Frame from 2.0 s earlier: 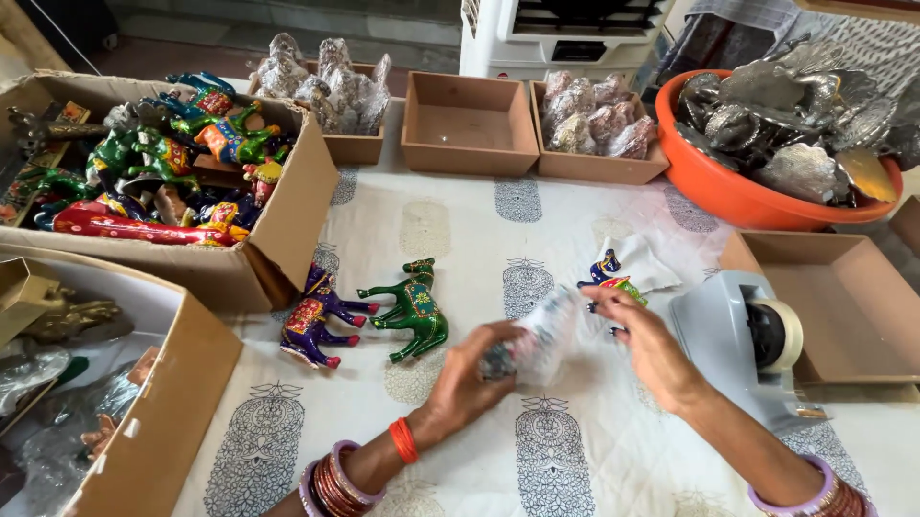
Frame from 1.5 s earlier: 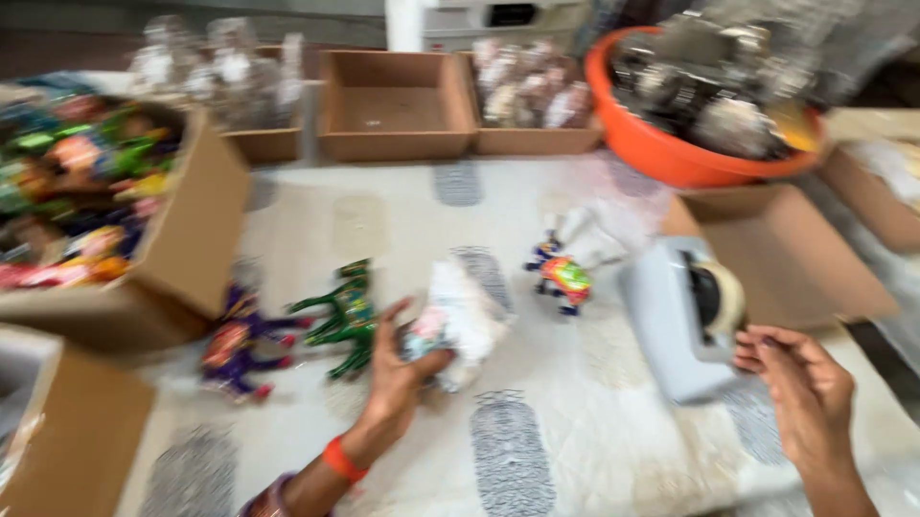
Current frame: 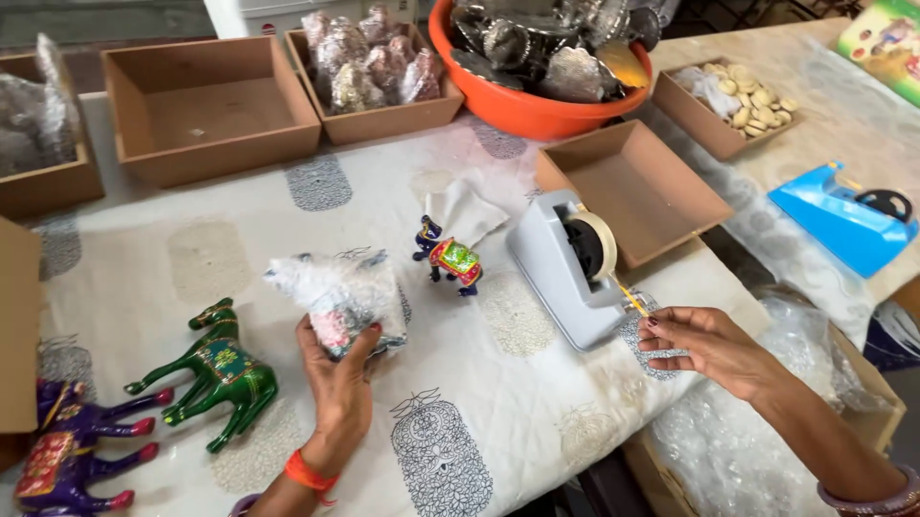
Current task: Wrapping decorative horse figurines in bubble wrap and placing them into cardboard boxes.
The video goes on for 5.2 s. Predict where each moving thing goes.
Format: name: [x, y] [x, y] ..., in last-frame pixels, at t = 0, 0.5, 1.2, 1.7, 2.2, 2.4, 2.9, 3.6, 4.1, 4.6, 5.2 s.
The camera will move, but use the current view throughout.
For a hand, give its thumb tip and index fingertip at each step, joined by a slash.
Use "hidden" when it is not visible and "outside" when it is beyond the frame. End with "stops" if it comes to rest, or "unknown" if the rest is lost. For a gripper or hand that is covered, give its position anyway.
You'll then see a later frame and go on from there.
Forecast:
bubble-wrapped horse figurine: [345, 302] [346, 297] [350, 298] [352, 301] [390, 302] [398, 299] [409, 301] [416, 305] [428, 317] [453, 353] [391, 296]
left hand: [375, 329]/[330, 302] [376, 325]/[333, 300] [375, 326]/[335, 302] [377, 326]/[339, 304] [411, 335]/[363, 297] [411, 340]/[370, 298] [416, 349]/[385, 298] [418, 357]/[400, 299] [433, 377]/[419, 308] [447, 395]/[421, 304] [408, 338]/[398, 297]
right hand: [660, 324]/[647, 330] [651, 322]/[638, 332] [647, 309]/[638, 317] [620, 347]/[609, 352] [437, 345]/[420, 339] [437, 338]/[424, 332] [435, 335]/[422, 331] [429, 350]/[415, 344] [436, 369]/[396, 327] [444, 372]/[338, 317] [454, 325]/[431, 285]

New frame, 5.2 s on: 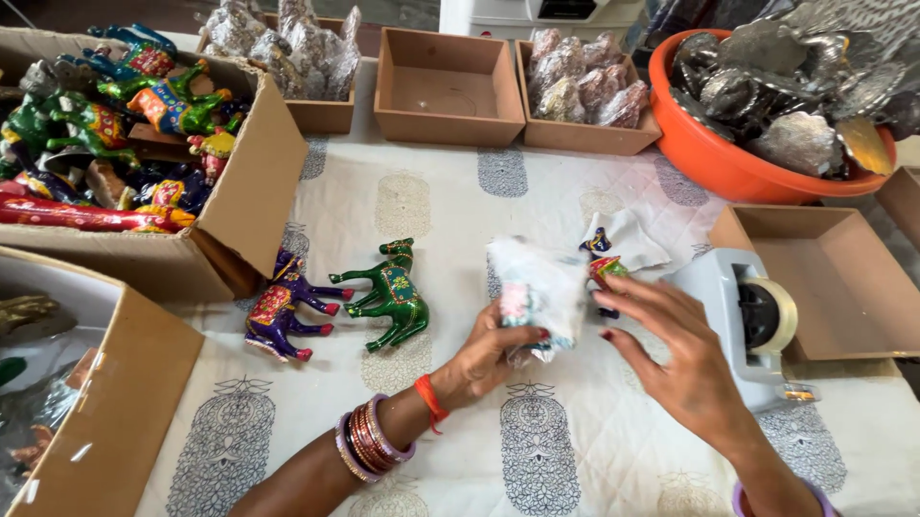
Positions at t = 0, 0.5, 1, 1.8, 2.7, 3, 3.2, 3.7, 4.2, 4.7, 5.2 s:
bubble-wrapped horse figurine: [536, 294] [514, 291] [510, 290] [502, 288] [506, 291] [505, 291] [507, 291] [509, 291] [510, 292] [506, 293] [499, 287]
left hand: [540, 337]/[539, 298] [529, 323]/[517, 290] [524, 307]/[512, 285] [522, 314]/[503, 279] [526, 313]/[505, 282] [526, 312]/[507, 283] [527, 313]/[509, 283] [530, 314]/[512, 286] [530, 314]/[512, 288] [531, 317]/[505, 290] [526, 315]/[489, 282]
right hand: [606, 339]/[602, 294] [545, 383]/[540, 354] [542, 363]/[540, 343] [542, 351]/[543, 341] [549, 361]/[540, 353] [550, 368]/[547, 354] [543, 361]/[522, 354] [548, 362]/[531, 354] [547, 363]/[532, 355] [548, 353]/[550, 349] [545, 349]/[548, 338]

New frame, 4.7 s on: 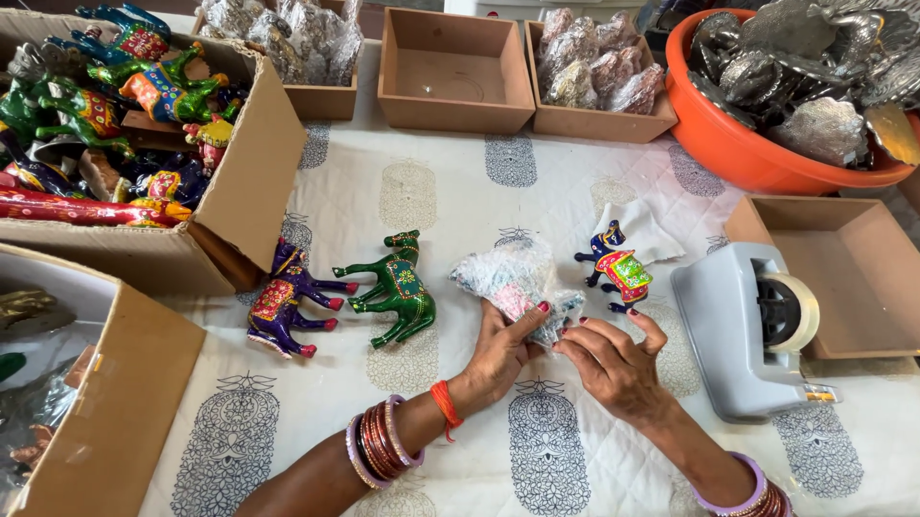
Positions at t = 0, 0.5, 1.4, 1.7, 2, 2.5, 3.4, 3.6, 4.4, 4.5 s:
left hand: [541, 311]/[514, 282] [536, 308]/[498, 274] [541, 311]/[498, 279] [543, 314]/[506, 281] [540, 313]/[497, 279] [540, 316]/[505, 285] [545, 324]/[537, 302] stops
right hand: [558, 348]/[560, 344] [555, 344]/[559, 333] [561, 330]/[566, 331] [573, 339]/[565, 340] [588, 338]/[570, 339] [565, 336]/[560, 333] [576, 330]/[578, 317] [565, 343]/[563, 330] [582, 335]/[565, 336] [578, 340]/[564, 340]

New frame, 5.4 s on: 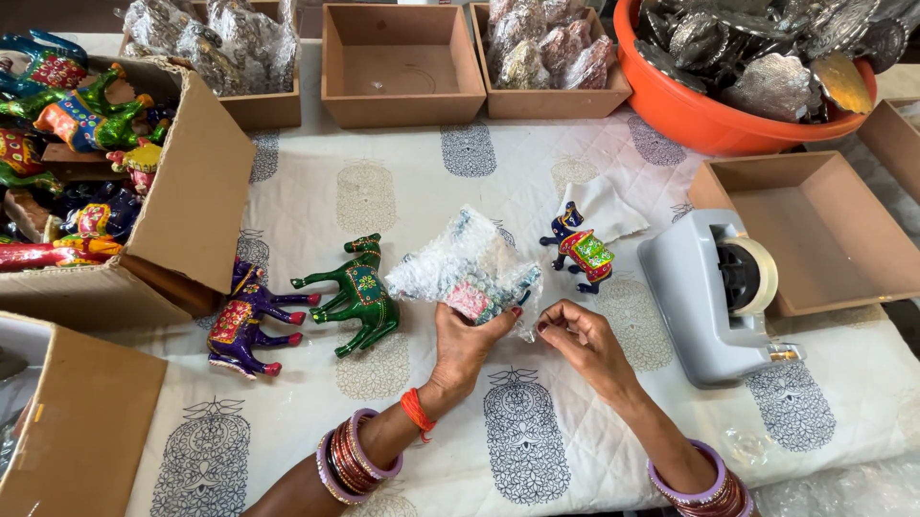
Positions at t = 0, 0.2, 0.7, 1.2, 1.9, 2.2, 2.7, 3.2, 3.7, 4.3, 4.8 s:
bubble-wrapped horse figurine: [466, 273] [469, 275] [477, 278] [443, 265] [464, 273] [462, 266] [466, 263] [470, 266] [462, 266] stops
left hand: [516, 315]/[500, 293] [519, 318]/[505, 298] [524, 322]/[511, 300] [494, 302]/[482, 277] [505, 310]/[497, 287] [509, 311]/[498, 287] [514, 308]/[497, 280] [511, 308]/[506, 282] [506, 304]/[495, 279] stops
right hand: [545, 332]/[540, 330] [552, 324]/[543, 323] [552, 326]/[550, 333] [549, 325]/[546, 334] [538, 329]/[538, 317] [535, 329]/[537, 323] [539, 337]/[539, 335] [547, 326]/[546, 315] [539, 330]/[546, 307] [536, 328]/[529, 313] [551, 324]/[536, 318]

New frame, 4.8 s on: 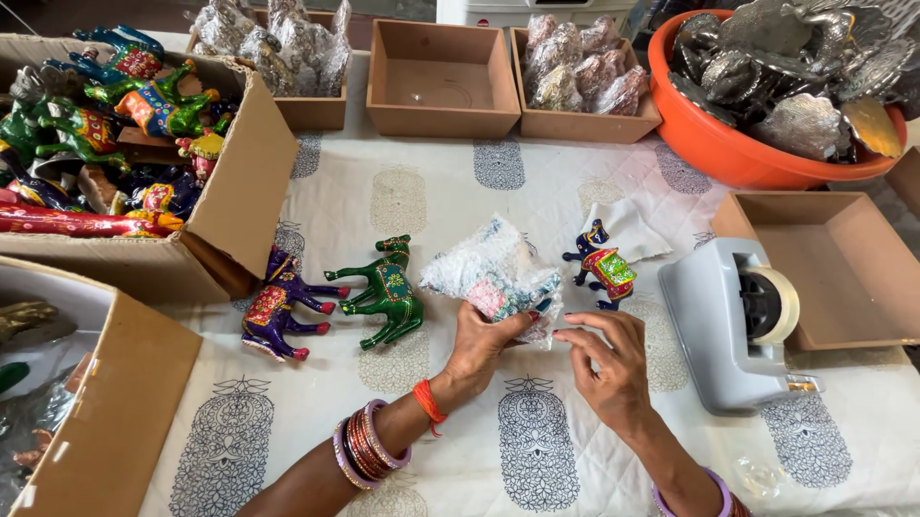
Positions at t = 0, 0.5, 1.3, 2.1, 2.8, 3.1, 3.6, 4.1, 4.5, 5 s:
bubble-wrapped horse figurine: [493, 276] [498, 280] [516, 288] [526, 297] [515, 286] [520, 289] [522, 288] [527, 287] [548, 236] [484, 268]
left hand: [531, 317]/[524, 295] [536, 319]/[527, 295] [548, 337]/[546, 322] [564, 359]/[537, 294] [529, 323]/[528, 295] [516, 311]/[526, 284] [504, 301]/[544, 306] [523, 307]/[536, 296] [504, 319]/[497, 297] [307, 151]/[299, 128]
right hand: [577, 340]/[562, 333] [577, 344]/[554, 322] [558, 350]/[558, 338] [566, 346]/[574, 304] [565, 347]/[587, 308] [540, 356]/[543, 335] [539, 356]/[536, 340] [555, 337]/[554, 332] [601, 270]/[610, 262] [533, 278]/[532, 270]

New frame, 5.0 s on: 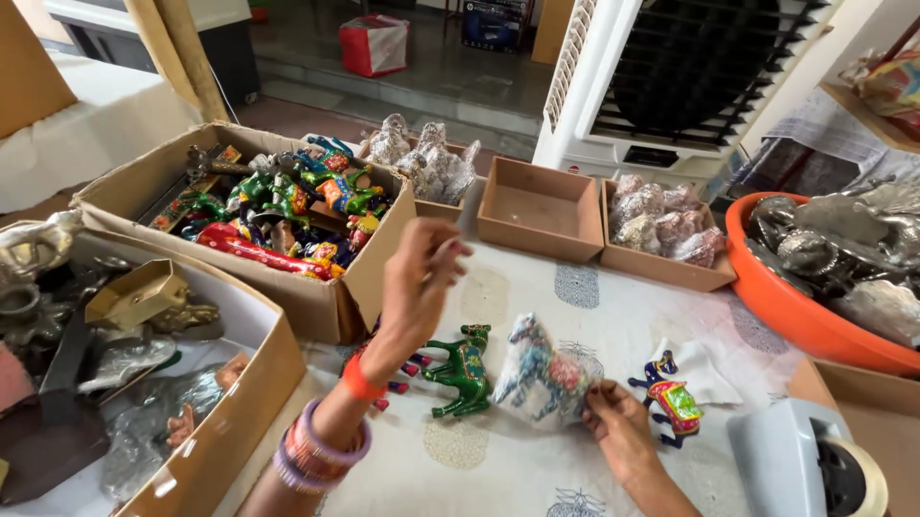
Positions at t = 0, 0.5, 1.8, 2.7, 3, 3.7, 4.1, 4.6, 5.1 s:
bubble-wrapped horse figurine: [546, 376] [577, 368] [517, 253] [509, 260] [503, 252] [509, 255] [504, 255] [494, 258] [525, 240]
shallow brown cardboard tray: [540, 210] [534, 217] [532, 289] [537, 287] stops
left hand: [454, 247]/[454, 232] [527, 249]/[535, 240] [467, 256]/[454, 213] [490, 274]/[497, 229] [493, 272]/[502, 234] [491, 271]/[495, 238] [506, 281]/[502, 228] [481, 262]/[478, 221] [474, 273]/[477, 230]
right hand: [592, 395]/[591, 388] [632, 390]/[634, 381] [558, 244]/[558, 242] [535, 242]/[545, 230] [512, 233]/[515, 221] [516, 233]/[506, 220] [517, 234]/[515, 226] [535, 261]/[508, 240] [547, 251]/[549, 230]

